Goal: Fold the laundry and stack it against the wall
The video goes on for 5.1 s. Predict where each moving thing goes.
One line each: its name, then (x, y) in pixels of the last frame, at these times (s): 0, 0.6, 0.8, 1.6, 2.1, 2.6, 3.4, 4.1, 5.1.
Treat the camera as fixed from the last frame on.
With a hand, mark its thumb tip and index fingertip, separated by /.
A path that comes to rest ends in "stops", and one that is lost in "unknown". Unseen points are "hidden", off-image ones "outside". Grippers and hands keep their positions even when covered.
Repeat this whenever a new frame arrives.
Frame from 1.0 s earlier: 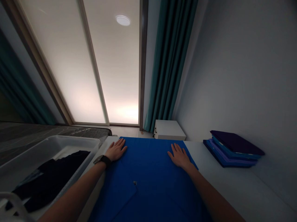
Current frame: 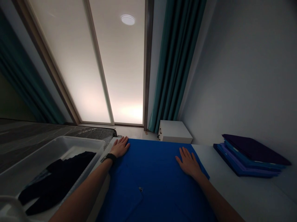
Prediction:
left hand: (129, 143)/(128, 138) (129, 144)/(128, 138) (129, 143)/(128, 138) (127, 145)/(127, 140) (139, 160)/(139, 150) (139, 164)/(138, 153) (139, 173)/(138, 160) (131, 155)/(133, 149) (126, 139)/(127, 138)
right hand: (176, 156)/(181, 149) (177, 148)/(181, 142) (179, 148)/(182, 142) (175, 165)/(177, 156) unknown

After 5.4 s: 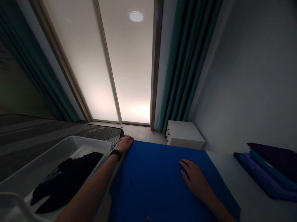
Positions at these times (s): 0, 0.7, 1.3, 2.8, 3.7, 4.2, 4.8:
left hand: (133, 140)/(134, 140) (132, 140)/(134, 140) (138, 159)/(139, 155) (141, 143)/(139, 143) (142, 159)/(141, 163) (154, 162)/(155, 165) (156, 163)/(156, 166)
right hand: (181, 171)/(179, 163) (181, 171)/(179, 162) (182, 171)/(179, 163) (153, 171)/(149, 164) (155, 171)/(149, 165) (164, 157)/(160, 156) (191, 154)/(186, 151)

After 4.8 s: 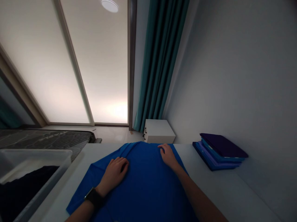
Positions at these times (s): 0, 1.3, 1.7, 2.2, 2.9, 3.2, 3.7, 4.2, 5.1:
blue T-shirt: (138, 189) (139, 191) (139, 192) (139, 192) (139, 193) (140, 192) (139, 192) (139, 182) (139, 191)
left hand: (127, 164)/(128, 167) (128, 164)/(128, 167) (128, 164)/(128, 167) (128, 164)/(129, 167) (110, 154)/(108, 157) (112, 164)/(107, 166) (102, 151)/(101, 151) (103, 126)/(100, 125) (97, 151)/(96, 154)
right hand: (162, 149)/(158, 148) (170, 150)/(168, 152) (170, 161)/(166, 162) (169, 148)/(169, 150) (167, 151)/(166, 150) (167, 151)/(166, 149) (167, 144)/(166, 143) (173, 127)/(172, 125) (178, 150)/(177, 153)

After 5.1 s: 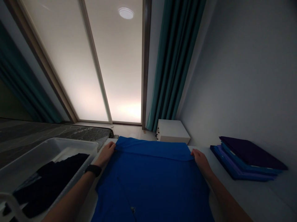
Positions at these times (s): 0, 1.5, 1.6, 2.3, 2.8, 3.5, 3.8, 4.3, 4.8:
blue T-shirt: (153, 185) (153, 177) (153, 178) (153, 186) (152, 186) (153, 186) (153, 184) (152, 178) (154, 177)
left hand: (117, 145)/(116, 148) (126, 132)/(126, 128) (126, 132)/(125, 130) (113, 147)/(115, 150) (115, 150)/(115, 149) (115, 150)/(116, 151) (110, 148)/(115, 150) (110, 149)/(115, 150) (115, 148)/(116, 145)
right hand: (192, 152)/(192, 155) (183, 137)/(183, 131) (183, 138)/(183, 132) (195, 154)/(194, 155) (194, 160)/(192, 160) (186, 158)/(184, 157) (145, 160)/(141, 160) (121, 152)/(120, 153) (129, 140)/(129, 143)

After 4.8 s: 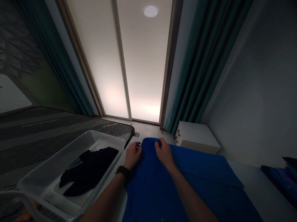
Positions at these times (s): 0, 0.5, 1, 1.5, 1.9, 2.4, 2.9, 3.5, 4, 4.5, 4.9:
left hand: (141, 147)/(141, 144) (143, 141)/(145, 141) stops
right hand: (156, 141)/(156, 145) (152, 145)/(150, 146) (142, 161)/(139, 161) (142, 161)/(141, 161) (141, 160)/(139, 163) (140, 162)/(139, 164) (139, 162)/(138, 164) (141, 163)/(138, 163) (140, 164)/(138, 163) (139, 161)/(139, 162) (144, 166)/(142, 164)

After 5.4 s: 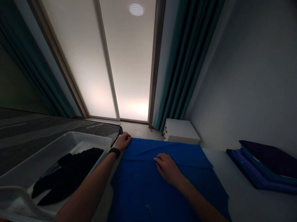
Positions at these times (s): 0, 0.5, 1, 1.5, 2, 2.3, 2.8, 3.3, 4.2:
blue T-shirt: (166, 184) (167, 188) (167, 188) (165, 187) (168, 181) (169, 181) (170, 179) (169, 177) (168, 176)
left hand: (131, 138)/(131, 139) (133, 139)/(134, 138) (173, 164)/(173, 164) (197, 167)/(198, 169) (209, 166)/(211, 162) (207, 158)/(207, 159) (201, 151)/(201, 148) (204, 153)/(206, 150) (206, 157)/(210, 157)
right hand: (158, 164)/(153, 161) (165, 166)/(159, 161) (183, 168)/(176, 164) (217, 169)/(209, 162) (217, 169)/(210, 158) (217, 169)/(210, 160) (217, 169)/(209, 160) (211, 153)/(206, 147) (202, 147)/(198, 145)

